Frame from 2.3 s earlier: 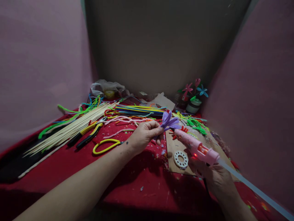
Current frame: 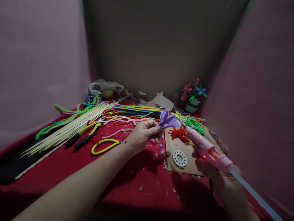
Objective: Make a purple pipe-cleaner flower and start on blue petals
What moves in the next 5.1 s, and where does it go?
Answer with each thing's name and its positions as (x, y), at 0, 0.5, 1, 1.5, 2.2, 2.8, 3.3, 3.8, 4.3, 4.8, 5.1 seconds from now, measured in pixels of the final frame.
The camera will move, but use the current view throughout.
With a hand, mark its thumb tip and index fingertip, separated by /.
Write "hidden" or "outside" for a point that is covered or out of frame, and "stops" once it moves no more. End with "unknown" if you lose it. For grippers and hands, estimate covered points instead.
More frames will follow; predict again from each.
purple pipe-cleaner flower: (166, 121) (168, 120) (168, 119) (172, 125) (173, 131) (168, 130) (170, 132) (166, 138) (165, 140) (170, 132) (169, 128)
left hand: (163, 127)/(160, 132) (165, 127)/(160, 133) (166, 127)/(165, 131) (170, 134)/(169, 138) (165, 140)/(160, 139) (162, 137)/(159, 134) (161, 138)/(156, 133) (163, 140)/(157, 138) (166, 143)/(159, 142) (166, 140)/(164, 138) (167, 136)/(161, 137)

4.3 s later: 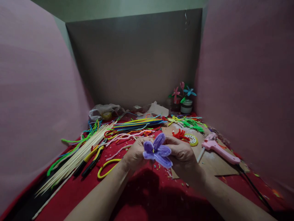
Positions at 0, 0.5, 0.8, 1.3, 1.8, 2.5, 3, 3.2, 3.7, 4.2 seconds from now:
purple pipe-cleaner flower: (157, 150) (159, 142) (158, 138) (161, 140) (163, 135) (164, 137) (164, 149) (165, 147) (167, 148) (168, 134)
left hand: (158, 153)/(154, 153) (158, 150)/(158, 148) (158, 146)/(155, 148) (158, 147)/(157, 154) (161, 147)/(159, 158) (148, 132)/(152, 130) (164, 129)/(159, 137) (156, 127)/(152, 132) (162, 148)/(158, 148) (153, 139)/(154, 139)
right hand: (158, 149)/(154, 145) (156, 148)/(154, 152) (157, 149)/(153, 155) (157, 149)/(155, 156) (160, 144)/(156, 150) (160, 145)/(155, 145) (163, 156)/(154, 155) (165, 154)/(156, 155) (167, 153)/(162, 164) (163, 144)/(160, 149)

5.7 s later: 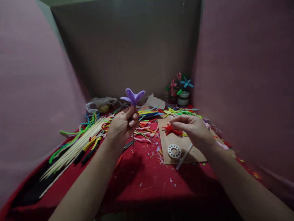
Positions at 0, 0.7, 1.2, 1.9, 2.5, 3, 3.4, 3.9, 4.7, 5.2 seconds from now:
purple pipe-cleaner flower: (134, 100) (140, 113) (139, 112) (141, 113) (140, 112) (145, 115) (146, 115) (145, 115) (146, 115) (154, 121)
white perforated thread spool: (174, 151) (158, 137) (150, 130) (153, 127) (153, 131) (149, 134) (149, 136) (150, 137) hidden hidden
left hand: (136, 107)/(135, 112) (141, 117)/(142, 122) (141, 118)/(143, 122) (143, 118)/(145, 123) (141, 118)/(142, 122) (145, 120)/(148, 126) (146, 120)/(149, 126) (146, 121)/(148, 127) (148, 122)/(149, 127) (154, 127)/(154, 134)
right hand: (171, 125)/(169, 125) (163, 140)/(160, 128) (158, 127)/(152, 123) (159, 125)/(158, 119) (165, 132)/(157, 120) (157, 139)/(155, 121) (155, 141)/(153, 124) (157, 142)/(153, 122) (154, 133)/(156, 136) (156, 128)/(157, 131)

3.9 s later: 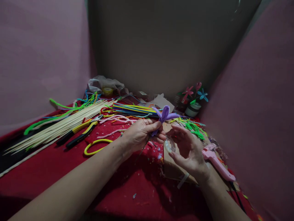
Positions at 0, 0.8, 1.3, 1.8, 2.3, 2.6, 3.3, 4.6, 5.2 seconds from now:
purple pipe-cleaner flower: (164, 115) (164, 116) (171, 125) (173, 127) (175, 127) (175, 127) (173, 129) (178, 129) (179, 127)
left hand: (163, 123)/(163, 130) (164, 124)/(164, 131) (169, 132)/(166, 140) (173, 136)/(169, 143) (173, 138)/(172, 142) (174, 136)/(172, 141) (168, 135)/(166, 141) (168, 138)/(172, 137) (173, 134)/(171, 136)
right hand: (169, 151)/(173, 127) (167, 139)/(166, 143) (172, 135)/(171, 138) (171, 134)/(170, 139) (171, 135)/(168, 138) (172, 134)/(170, 135) (168, 135)/(168, 138) (171, 133)/(170, 130) (174, 134)/(173, 137)

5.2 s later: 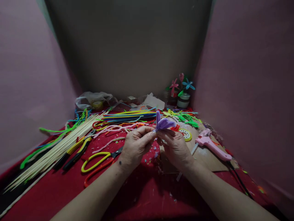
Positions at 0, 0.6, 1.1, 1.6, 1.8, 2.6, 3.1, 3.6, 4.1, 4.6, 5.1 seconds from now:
left hand: (157, 132)/(157, 134) (159, 136)/(159, 141) (158, 133)/(155, 139) (158, 136)/(157, 144) (161, 137)/(159, 144) (161, 140)/(159, 140) (160, 136)/(158, 141) (159, 137)/(157, 123) (153, 132)/(151, 119) (155, 136)/(165, 139) (170, 139)/(173, 135)
right hand: (159, 131)/(158, 135) (159, 131)/(158, 131) (159, 133)/(160, 135) (162, 134)/(158, 136) (162, 130)/(158, 129) (162, 131)/(160, 129) (159, 134)/(156, 132) (159, 137)/(155, 136) (160, 136)/(154, 140) (161, 136)/(154, 131) (161, 139)/(153, 138)

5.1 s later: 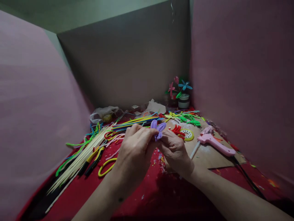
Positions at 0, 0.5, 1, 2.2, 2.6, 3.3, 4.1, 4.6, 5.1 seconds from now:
purple pipe-cleaner flower: (158, 130) (158, 130) (158, 138) (157, 142) (155, 143) (155, 148) (155, 144) (156, 143) (157, 140)
left hand: (159, 140)/(162, 136) (159, 141)/(164, 135) (151, 136)/(160, 133) (153, 150)/(155, 133) (161, 159)/(158, 132) (158, 169)/(165, 140) (161, 164)/(157, 125) (151, 150)/(154, 127) (152, 160)/(148, 125)
right hand: (156, 141)/(149, 141) (157, 141)/(153, 145) (157, 143)/(160, 153) (157, 147)/(153, 154) (155, 147)/(155, 158) (154, 152)/(156, 163) (155, 148)/(154, 157) (156, 146)/(154, 156) (156, 144)/(150, 145)

